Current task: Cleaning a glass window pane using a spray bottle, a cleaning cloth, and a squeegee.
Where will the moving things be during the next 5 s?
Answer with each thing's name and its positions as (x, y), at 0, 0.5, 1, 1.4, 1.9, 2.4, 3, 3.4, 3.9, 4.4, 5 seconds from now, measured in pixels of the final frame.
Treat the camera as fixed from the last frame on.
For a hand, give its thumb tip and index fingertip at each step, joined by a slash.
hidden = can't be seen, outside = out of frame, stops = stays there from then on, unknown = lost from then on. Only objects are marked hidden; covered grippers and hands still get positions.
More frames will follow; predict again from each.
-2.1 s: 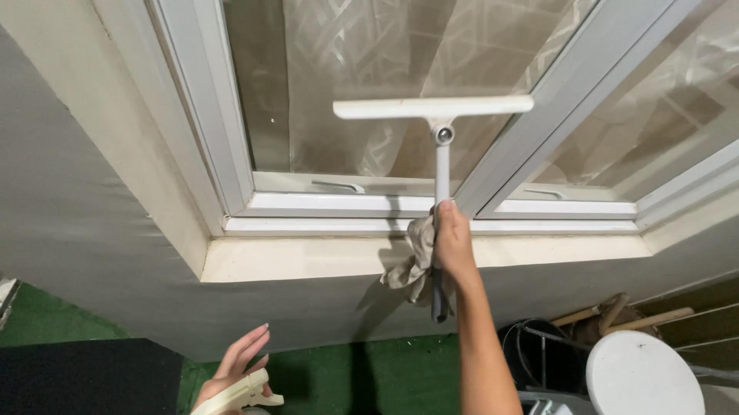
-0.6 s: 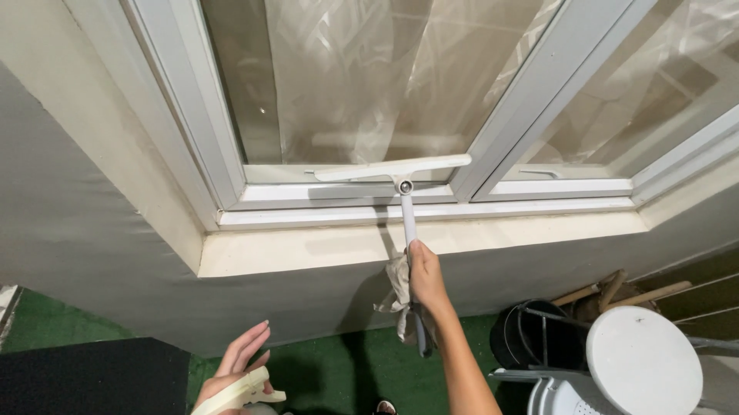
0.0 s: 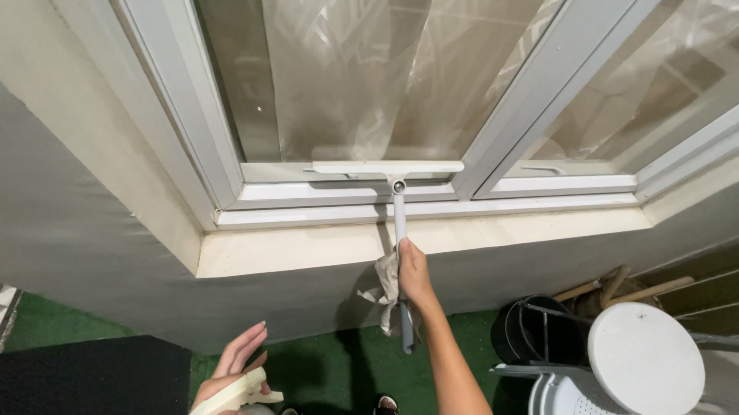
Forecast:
white squeegee: (398, 196) (398, 214) (385, 205) (390, 199) (378, 213) (389, 211) (397, 63) (379, 141) (375, 185) (366, 217) outside
spray bottle with cream trigger head: (240, 394) (245, 392) (240, 394) (241, 393) (241, 391) (239, 393) (231, 394) (217, 392) (222, 390) (228, 396) (215, 401)
grey cleaning cloth: (386, 290) (396, 305) (382, 294) (383, 288) (376, 301) (383, 302) (362, 206) (347, 242) (353, 273) (366, 304) (367, 152)
left hand: (254, 366)/(261, 328) (259, 363)/(265, 326) (256, 369)/(262, 328) (251, 362)/(262, 326) (254, 365)/(262, 326) (251, 361)/(260, 326) (248, 369)/(248, 329) (234, 376)/(237, 331) (236, 390)/(250, 336) (246, 366)/(248, 328) (229, 382)/(226, 336)
right hand: (406, 241)/(400, 260) (409, 255)/(407, 274) (395, 246)/(394, 266) (400, 245)/(399, 266) (389, 255)/(389, 273) (398, 252)/(397, 272) (395, 137)/(386, 162) (375, 194)/(364, 212) (377, 234)/(373, 251) (375, 259)/(378, 278) (405, 61)/(417, 15)

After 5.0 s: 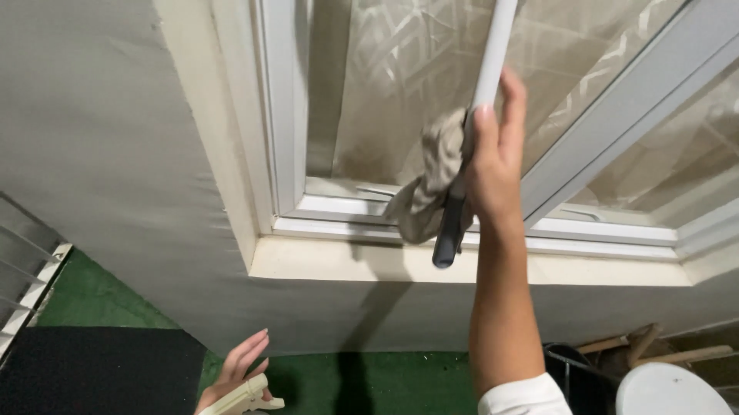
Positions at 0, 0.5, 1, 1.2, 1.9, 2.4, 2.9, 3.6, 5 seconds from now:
white squeegee: (501, 23) (483, 6) (470, 14) (467, 23) (434, 106) (407, 171) (392, 206) (380, 234) (674, 307)
spray bottle with cream trigger head: (245, 398) (225, 405) (223, 406) (226, 407) (229, 410) (234, 410) (237, 408) (249, 402) outside
grey cleaning cloth: (433, 179) (418, 148) (406, 182) (405, 189) (397, 238) (386, 274) (376, 301) (371, 329) (644, 372)
left hand: (261, 381)/(261, 336) (239, 384)/(240, 343) (236, 384)/(239, 344) (240, 384)/(243, 342) (246, 386)/(248, 345) (244, 387)/(250, 346) (254, 387)/(258, 346) (268, 379)/(271, 340) outside
right hand: (481, 106)/(495, 69) (467, 56)/(506, 2) (446, 110)/(475, 64) (443, 119)/(471, 74) (425, 183)/(443, 144) (403, 232)/(417, 199) (390, 260)/(401, 230) (382, 286)/(390, 258) (653, 359)/(676, 333)

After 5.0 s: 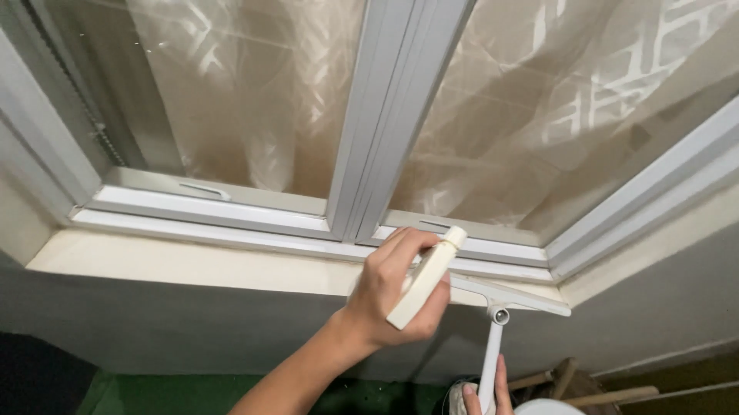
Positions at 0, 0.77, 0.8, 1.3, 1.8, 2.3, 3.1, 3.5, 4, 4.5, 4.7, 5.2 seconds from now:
white squeegee: (497, 325) (494, 317) (495, 317) (469, 269) outside (140, 19) outside (97, 85) (92, 29) (135, 101) (144, 128) (128, 10)
spray bottle with cream trigger head: (423, 282) (441, 257) (442, 257) (289, 331) (183, 353) (127, 349) (119, 368) (111, 381) (96, 377) (99, 384) (99, 386) (80, 376)
grey cleaning cloth: (458, 400) (455, 394) (455, 394) (412, 362) (132, 165) (111, 178) (60, 171) (82, 230) (79, 192) (99, 237) (107, 258) (115, 135)
left hand: (437, 275)/(439, 251) (453, 252)/(456, 235) (453, 252)/(457, 235) (311, 317)/(316, 300) (195, 352)/(209, 342) (145, 340)/(160, 334) (138, 362)/(153, 356) (132, 370)/(148, 367) (115, 373)/(135, 367) (118, 380)/(137, 372) (114, 384)/(135, 376) (97, 376)/(116, 370)
right hand: (468, 385)/(499, 355) (466, 375)/(497, 344) (466, 374)/(498, 344) (448, 341)/(472, 305) (151, 95)/(169, 32) (137, 120)/(167, 75) (90, 114)/(96, 62) (114, 177)/(126, 133) (109, 129)/(129, 84) (136, 182)/(156, 144) (142, 203)/(162, 168) (139, 51)/outside

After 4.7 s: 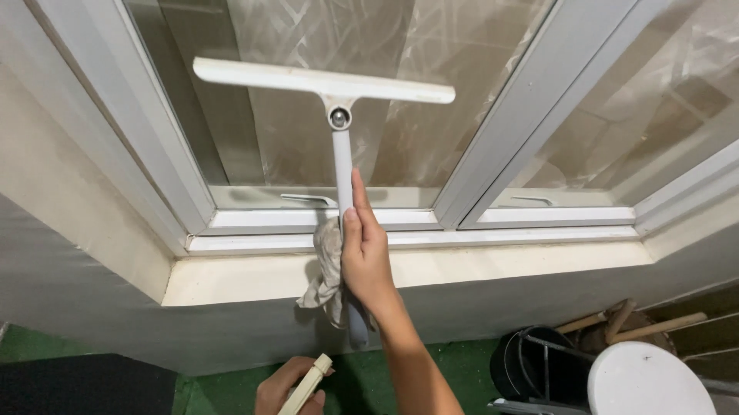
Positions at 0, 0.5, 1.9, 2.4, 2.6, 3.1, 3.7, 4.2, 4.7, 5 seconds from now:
white squeegee: (341, 134) (407, 9) (458, 5) (405, 120) (408, 138) (450, 21) (396, 162) (392, 26) (379, 100) (375, 141)
spray bottle with cream trigger head: (306, 387) (303, 383) (294, 364) (299, 376) (303, 381) (297, 385) (298, 396) (279, 399) (278, 391) (277, 390)
grey cleaning cloth: (327, 272) (370, 151) (404, 190) (373, 253) (387, 273) (402, 202) (366, 286) (350, 182) (342, 246) (343, 265)
left hand: (318, 384)/(333, 375) (319, 381)/(330, 373) (312, 372)/(314, 357) (313, 378)/(319, 368) (319, 395)/(326, 376) (313, 396)/(318, 376) (312, 400)/(321, 388) (293, 410)/(301, 389) (290, 393)/(302, 383) (287, 393)/(300, 382)
right hand: (349, 214)/(357, 174) (411, 56)/outside (448, 112)/(469, 64) (407, 194)/(416, 158) (412, 214)/(421, 175) (447, 124)/(461, 77) (400, 230)/(406, 196) (389, 97)/(410, 38) (374, 185)/(391, 145) (374, 212)/(385, 176)

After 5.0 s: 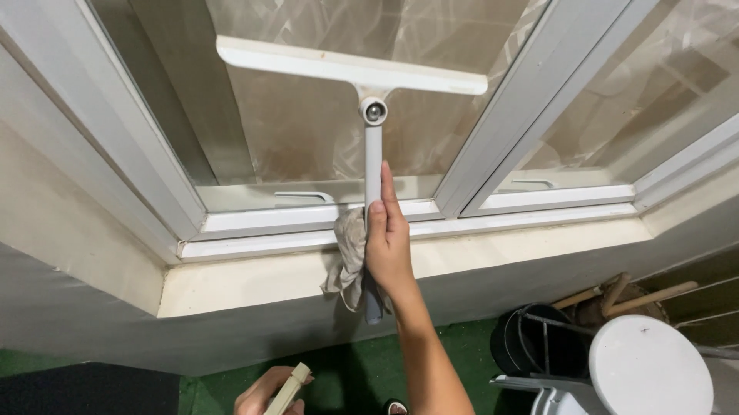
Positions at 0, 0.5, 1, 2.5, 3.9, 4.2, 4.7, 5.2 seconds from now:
white squeegee: (374, 129) (370, 184) (403, 121) (359, 126) (366, 179) outside outside outside
spray bottle with cream trigger head: (288, 391) (297, 398) (297, 393) (273, 412) (274, 407) (266, 408) (245, 397) (242, 394)
grey cleaning cloth: (348, 261) (359, 305) (386, 242) (334, 247) (356, 298) (316, 145) (275, 152) (318, 190)
left hand: (299, 393)/(311, 381) (311, 395)/(323, 385) (307, 395)/(320, 381) (290, 406)/(301, 394) (293, 398)/(300, 391) (284, 405)/(289, 388) (260, 399)/(264, 375) (263, 387)/(268, 374)
right hand: (377, 204)/(386, 166) (380, 249)/(385, 215) (409, 197)/(417, 160) (358, 203)/(373, 162) (376, 251)/(382, 216) (348, 57)/outside (305, 61)/outside (346, 107)/(359, 46)

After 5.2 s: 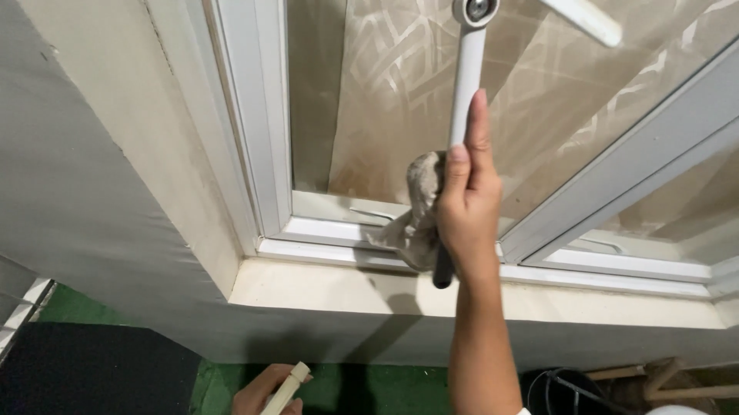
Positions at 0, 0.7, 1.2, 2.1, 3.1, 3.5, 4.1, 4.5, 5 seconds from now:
white squeegee: (473, 32) (450, 74) (421, 153) (370, 235) (382, 241) (309, 347) (232, 389) (212, 396) outside
spray bottle with cream trigger head: (285, 391) (275, 392) (284, 394) (290, 408) outside outside (257, 413) outside outside
grey cleaning cloth: (416, 217) (426, 232) (427, 264) (438, 303) (400, 335) (451, 379) (517, 281) (447, 280) (344, 259)
left hand: (305, 388)/(311, 377) (294, 381)/(304, 370) (303, 383)/(312, 372) (306, 398)/(317, 386) outside/(322, 406) outside/(342, 403) outside/(260, 388) outside/(266, 402) outside
right hand: (460, 149)/(485, 98) (455, 172)/(467, 125) (440, 221)/(440, 184) (394, 282)/(389, 254) (405, 296)/(402, 264) (375, 384)/(353, 357) (485, 245)/(490, 231) (402, 259)/(400, 230) (293, 243)/(282, 220)

